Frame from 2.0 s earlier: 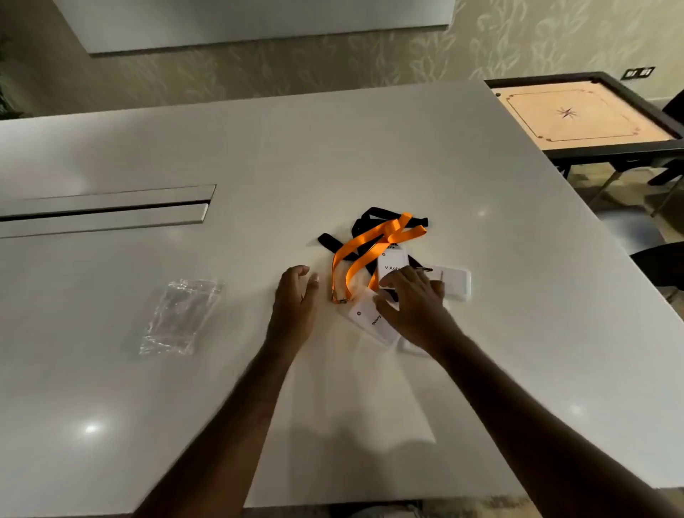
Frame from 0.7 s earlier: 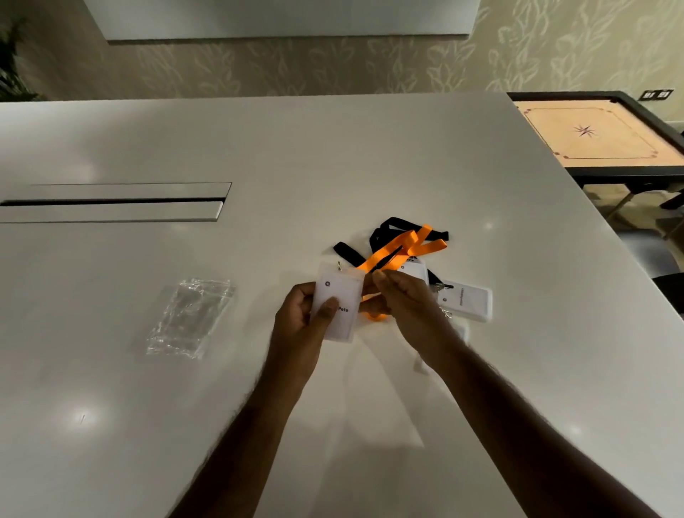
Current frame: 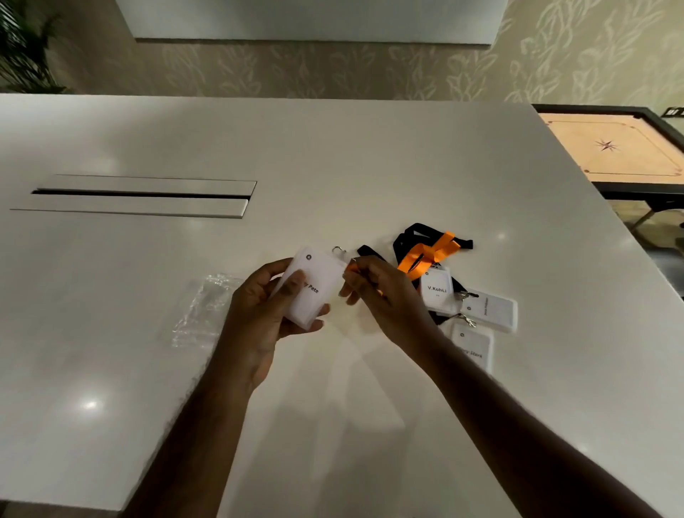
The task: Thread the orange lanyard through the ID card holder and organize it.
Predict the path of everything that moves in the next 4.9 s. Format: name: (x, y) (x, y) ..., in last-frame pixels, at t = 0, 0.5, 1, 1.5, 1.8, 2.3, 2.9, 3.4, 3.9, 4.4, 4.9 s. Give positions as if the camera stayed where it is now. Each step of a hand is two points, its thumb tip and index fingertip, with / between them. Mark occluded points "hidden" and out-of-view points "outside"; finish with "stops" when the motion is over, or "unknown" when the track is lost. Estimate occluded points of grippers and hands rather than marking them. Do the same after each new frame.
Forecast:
ID card holder with orange lanyard: (310, 286) (285, 270) (314, 276) (339, 306) (346, 311) (309, 260) (303, 259) (332, 286) (350, 303) (327, 263) (316, 257)
left hand: (297, 271)/(298, 258) (278, 258)/(269, 249) (307, 279)/(296, 270) (332, 297)/(328, 286) (332, 303)/(331, 286) (294, 255)/(288, 245) (291, 255)/(274, 249) (324, 277)/(317, 270) (334, 295)/(335, 282) (307, 260)/(305, 250) (302, 250)/(296, 252)
right hand: (351, 273)/(344, 276) (322, 324)/(317, 283) (308, 311)/(288, 294) (344, 228)/(335, 212) (365, 219)/(350, 212) (341, 298)/(333, 288) (341, 305)/(352, 289) (353, 228)/(347, 216) (360, 226)/(364, 226) (359, 295)/(350, 295) (338, 310)/(333, 311)

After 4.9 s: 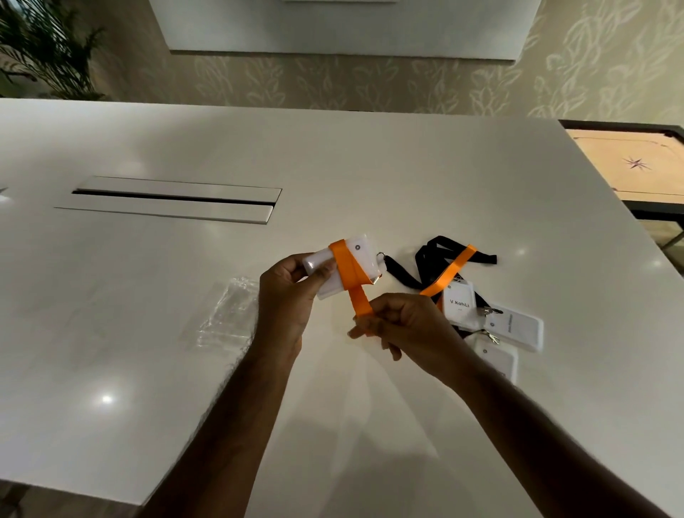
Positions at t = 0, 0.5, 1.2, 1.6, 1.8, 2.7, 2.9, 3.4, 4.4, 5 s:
ID card holder with orange lanyard: (343, 266) (367, 290) (367, 293) (360, 296) (359, 298) (341, 325) (337, 329) (339, 332) (352, 328) (407, 320)
transparent plastic bag: (230, 314) (230, 314) (230, 314) (230, 314) (230, 314) (230, 317) (231, 315) (230, 316) (231, 312) (327, 332)
left hand: (330, 259)/(323, 260) (360, 279)/(353, 275) (353, 284)/(350, 280) (345, 285)/(342, 280) (344, 289)/(340, 284) (226, 355)/(221, 326) (220, 347)/(224, 331) (216, 334)/(218, 331) (248, 309)/(252, 304) (316, 319)/(319, 317)
right hand: (362, 319)/(358, 320) (375, 252)/(372, 271) (371, 256)/(366, 263) (358, 279)/(354, 268) (361, 291)/(356, 275) (335, 315)/(342, 305) (335, 318)/(337, 309) (336, 321)/(340, 312) (352, 316)/(352, 311) (409, 306)/(412, 306)

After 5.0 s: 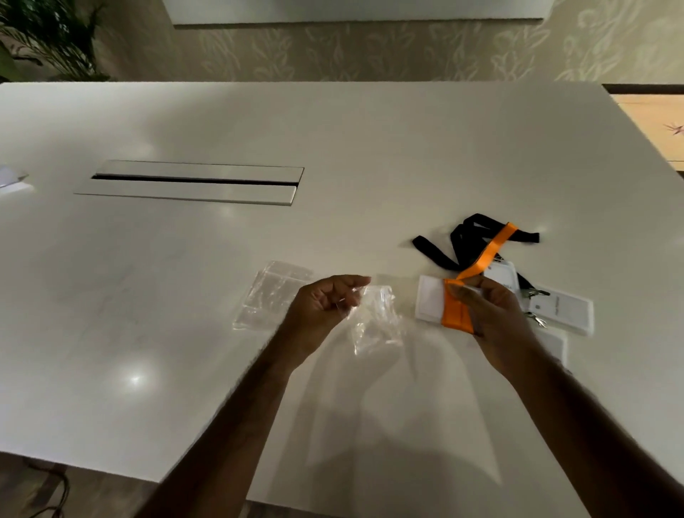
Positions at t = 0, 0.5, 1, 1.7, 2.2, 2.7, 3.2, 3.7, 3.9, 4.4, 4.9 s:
ID card holder with orange lanyard: (451, 303) (456, 311) (463, 309) (446, 318) (441, 321) (440, 308) (429, 318) (430, 312) (431, 316) (427, 302) (422, 305)
transparent plastic bag: (374, 318) (386, 317) (382, 310) (388, 306) (391, 299) (407, 295) (406, 299) (406, 294) (404, 291) (411, 295) (414, 297)
left hand: (353, 304)/(357, 302) (356, 286)/(359, 276) (428, 327)/(399, 311) (404, 318)/(398, 319) (404, 313)/(400, 314) (421, 305)/(417, 307) (417, 302)/(412, 296) (429, 310)/(422, 308) (430, 308)/(424, 303) (435, 324)/(429, 314) (424, 316)/(420, 302)
right hand: (453, 289)/(455, 289) (456, 295)/(454, 290) (471, 291)/(466, 292) (448, 304)/(449, 301) (438, 307)/(445, 305) (442, 293)/(445, 293) (427, 303)/(437, 298) (432, 299)/(442, 298) (426, 308)/(439, 307) (434, 300)/(446, 305) (434, 299)/(438, 295)

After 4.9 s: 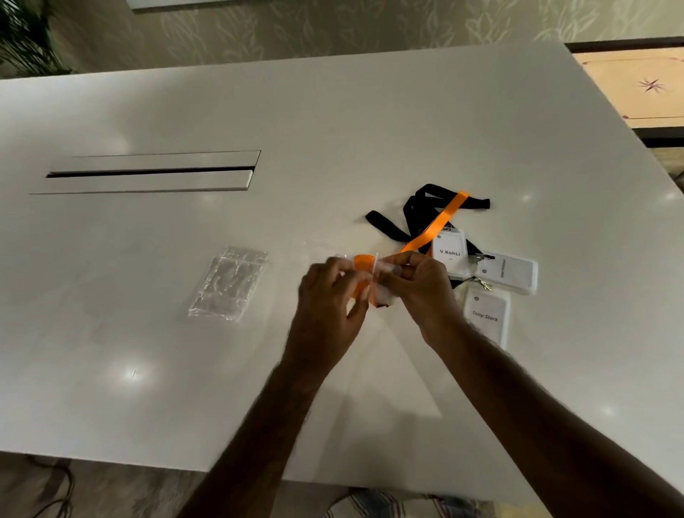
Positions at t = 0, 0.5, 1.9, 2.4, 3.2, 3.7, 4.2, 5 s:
ID card holder with orange lanyard: (363, 278) (353, 286) (350, 299) (344, 295) (348, 284) (352, 280) (359, 286) (383, 294)
transparent plastic bag: (344, 269) (345, 285) (348, 294) (344, 288) (348, 279) (352, 276) (359, 281) (383, 290)
left hand: (363, 287)/(359, 275) (364, 293)/(352, 271) (365, 279)/(352, 262) (359, 273)/(347, 260) (332, 257)/(336, 250) (335, 253)/(341, 248) (340, 260)/(348, 254) (374, 267)/(374, 260)
right hand: (376, 271)/(380, 267) (352, 279)/(363, 268) (358, 267)/(349, 260) (370, 271)/(359, 252) (378, 253)/(374, 255) (374, 254)/(375, 258) (385, 263)/(385, 264) (408, 270)/(406, 270)

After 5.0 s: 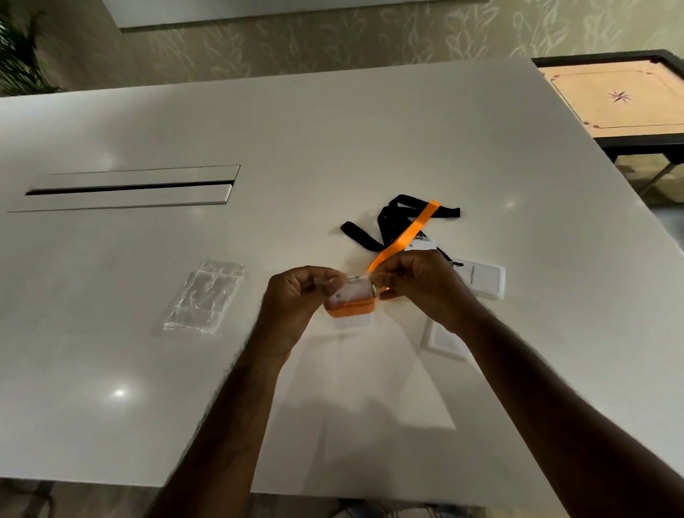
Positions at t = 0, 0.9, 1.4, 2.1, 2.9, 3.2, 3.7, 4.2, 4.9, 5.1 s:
ID card holder with orange lanyard: (351, 303) (373, 302) (376, 304) (296, 298) (125, 264) (68, 248) (7, 239) outside (2, 227) outside
transparent plastic bag: (351, 299) (373, 298) (376, 299) (295, 293) (126, 261) (69, 246) (7, 239) outside (2, 226) outside
left hand: (339, 277)/(341, 270) (368, 268)/(363, 265) (360, 278)/(362, 272) (268, 263)/(273, 259) (92, 256)/(92, 244) (38, 244)/(30, 232) outside outside outside outside
right hand: (376, 278)/(373, 279) (398, 274)/(392, 270) (408, 276)/(403, 274) (306, 297)/(302, 268) (114, 258)/(126, 235) (43, 242)/(86, 230) (6, 240)/(21, 235) outside outside outside/(7, 241)

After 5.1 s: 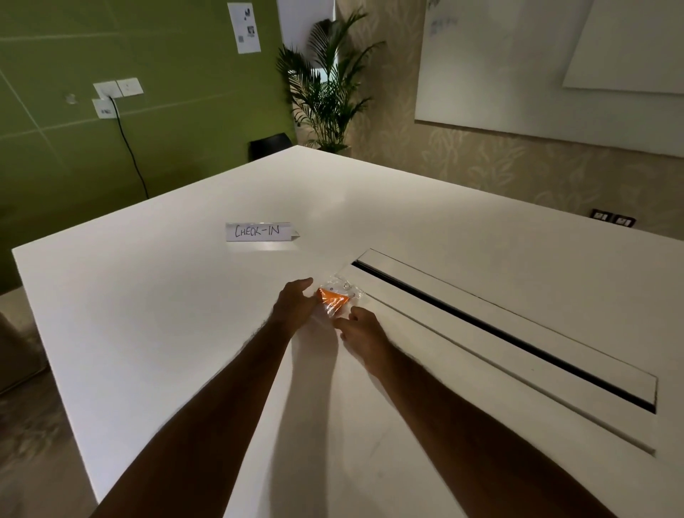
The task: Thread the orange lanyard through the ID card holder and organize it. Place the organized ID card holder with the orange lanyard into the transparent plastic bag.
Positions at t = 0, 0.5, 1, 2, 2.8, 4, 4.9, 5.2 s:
left hand: (321, 295)/(310, 279) (345, 327)/(339, 302) (470, 406)/(452, 348) outside unknown
right hand: (330, 320)/(338, 324) (375, 356)/(393, 316) (549, 483)/(579, 420) outside unknown

